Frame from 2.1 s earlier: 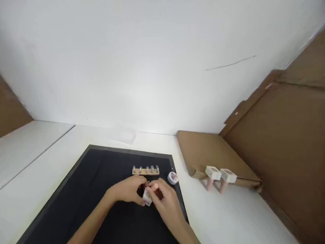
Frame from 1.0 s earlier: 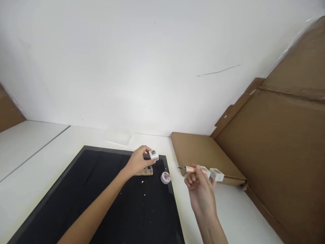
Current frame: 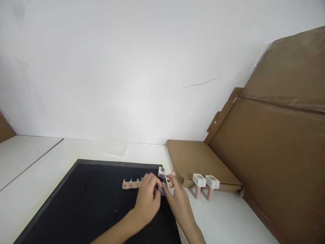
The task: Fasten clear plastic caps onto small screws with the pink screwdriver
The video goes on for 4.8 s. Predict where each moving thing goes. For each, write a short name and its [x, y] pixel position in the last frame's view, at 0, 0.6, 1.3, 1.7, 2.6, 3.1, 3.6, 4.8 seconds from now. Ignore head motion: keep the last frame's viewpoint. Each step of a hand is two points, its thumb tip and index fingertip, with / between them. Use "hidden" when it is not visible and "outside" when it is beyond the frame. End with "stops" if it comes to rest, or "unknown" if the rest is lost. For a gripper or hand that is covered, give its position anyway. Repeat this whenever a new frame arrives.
pink-handled polish brush: [173, 176] [163, 183] [155, 185] [151, 192] [153, 178] [155, 180] [141, 198] [154, 188]
small round white jar: [162, 190] [153, 188] [148, 196] [142, 205] [133, 208] [134, 209] [132, 207] [131, 203]
round jar lid with printed label: [158, 187] [156, 187] [151, 195] [145, 201] [150, 195] [153, 199] hidden hidden
white inner jar seal disc: hidden hidden hidden hidden [126, 203] [129, 204] [126, 204] [137, 195]
left hand: [153, 190]/[160, 189] [149, 197]/[146, 185] [149, 203]/[144, 195] [138, 209]/[139, 205] [132, 217]/[130, 202] [133, 218]/[129, 205] [124, 210]/[128, 203] [131, 211]/[126, 201]
right hand: [164, 181]/[165, 176] [150, 187]/[155, 180] [145, 197]/[148, 189] [142, 204]/[145, 196] [152, 199]/[150, 191] [152, 194]/[152, 193] [139, 211]/[136, 207] [151, 197]/[155, 192]

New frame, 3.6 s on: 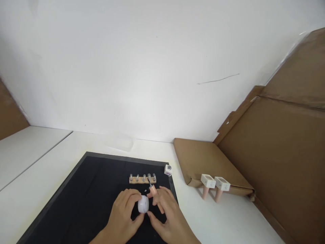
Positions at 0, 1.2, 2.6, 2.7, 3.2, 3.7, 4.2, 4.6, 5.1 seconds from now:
pink-handled polish brush: [156, 197] [171, 189] [174, 192] [174, 192] [174, 192] [185, 189] [165, 179] [151, 178] [153, 178]
small round white jar: [143, 205] [142, 200] [141, 200] [141, 200] [141, 200] [139, 202] [130, 194] [132, 194] [130, 188]
white inner jar seal disc: [146, 204] [163, 199] [169, 201] [168, 201] [168, 200] [164, 201] [164, 201] [164, 201] hidden
left hand: [137, 207]/[142, 201] [145, 209]/[140, 199] [144, 206]/[139, 198] [144, 206]/[139, 198] [145, 206]/[140, 198] [142, 209]/[138, 197] [136, 201]/[129, 190] [137, 202]/[128, 188] [134, 195]/[130, 183]
right hand: [154, 211]/[152, 207] [169, 199]/[172, 194] [167, 201]/[166, 194] [167, 201]/[166, 194] [167, 202]/[166, 194] [178, 196]/[179, 186] [159, 176]/[152, 175] [149, 183]/[142, 182] [149, 178]/[144, 174]

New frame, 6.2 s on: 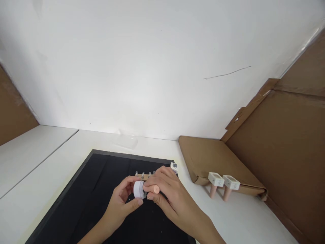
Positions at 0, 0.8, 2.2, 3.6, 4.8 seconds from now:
pink-handled polish brush: [152, 188] [155, 185] [152, 169] [163, 164] [155, 186]
left hand: [142, 198]/[140, 180] [138, 198]/[141, 178] [139, 194]/[137, 182] [138, 189]/[139, 180] [140, 189]/[141, 176]
right hand: [147, 188]/[147, 195] [149, 187]/[148, 194] [153, 183]/[147, 184] [165, 174]/[161, 176] [152, 187]/[151, 193]

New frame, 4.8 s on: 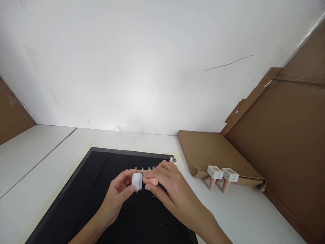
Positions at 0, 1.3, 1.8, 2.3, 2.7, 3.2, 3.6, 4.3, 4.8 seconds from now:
pink-handled polish brush: [151, 180] [156, 170] [165, 165] [191, 165] [204, 167] [218, 169] [216, 167] [220, 163] [197, 157]
small round white jar: [137, 182] [137, 183] [143, 189] [161, 204] [158, 202] stops
wooden stand with clear nail tips: [146, 171] [146, 171] [146, 171] [146, 171] [146, 171] [149, 176] [151, 171] [147, 185] [143, 194]
left hand: [135, 184]/[137, 171] [136, 185]/[138, 173] [145, 194]/[140, 189] [159, 223]/[160, 209] [140, 202]/[142, 198] [137, 184]/[140, 172] [142, 171]/[141, 161] [151, 151]/[155, 155] [151, 156]/[156, 158]
right hand: [147, 182]/[146, 188] [156, 156]/[155, 177] [166, 149]/[165, 169] [194, 148]/[193, 173] [209, 150]/[199, 169] [224, 152]/[208, 167] [227, 152]/[204, 162] [237, 145]/[205, 155] [202, 143]/[189, 157]

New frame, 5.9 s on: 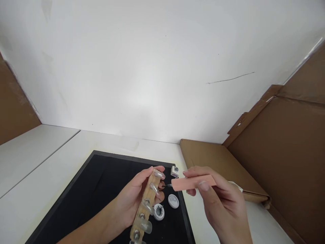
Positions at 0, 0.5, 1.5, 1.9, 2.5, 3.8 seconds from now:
pink-handled polish brush: [191, 182] [186, 198] [190, 180] [193, 183] [193, 183] [197, 199]
wooden stand with clear nail tips: [146, 205] [145, 203] [142, 201] [141, 200] [139, 198] [143, 209]
left hand: [154, 166]/[160, 168] [150, 163]/[156, 162] [149, 162]/[153, 161] [147, 161]/[155, 161] [144, 159]/[152, 159] [155, 167]/[163, 171]
right hand: [196, 176]/[182, 174] [184, 201]/[179, 188] [192, 173]/[184, 184] [194, 175]/[185, 174] [196, 180]/[182, 175] [188, 196]/[191, 189]

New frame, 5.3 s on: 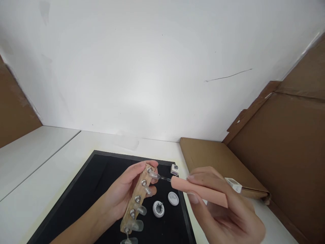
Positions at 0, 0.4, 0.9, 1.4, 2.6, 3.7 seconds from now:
pink-handled polish brush: [197, 191] [186, 187] [189, 188] [191, 189] [179, 190] [211, 203]
right hand: [189, 187]/[191, 181] [181, 185]/[180, 178] [184, 185]/[183, 181] [185, 186]/[184, 184] [176, 187]/[169, 184] [198, 197]/[199, 187]

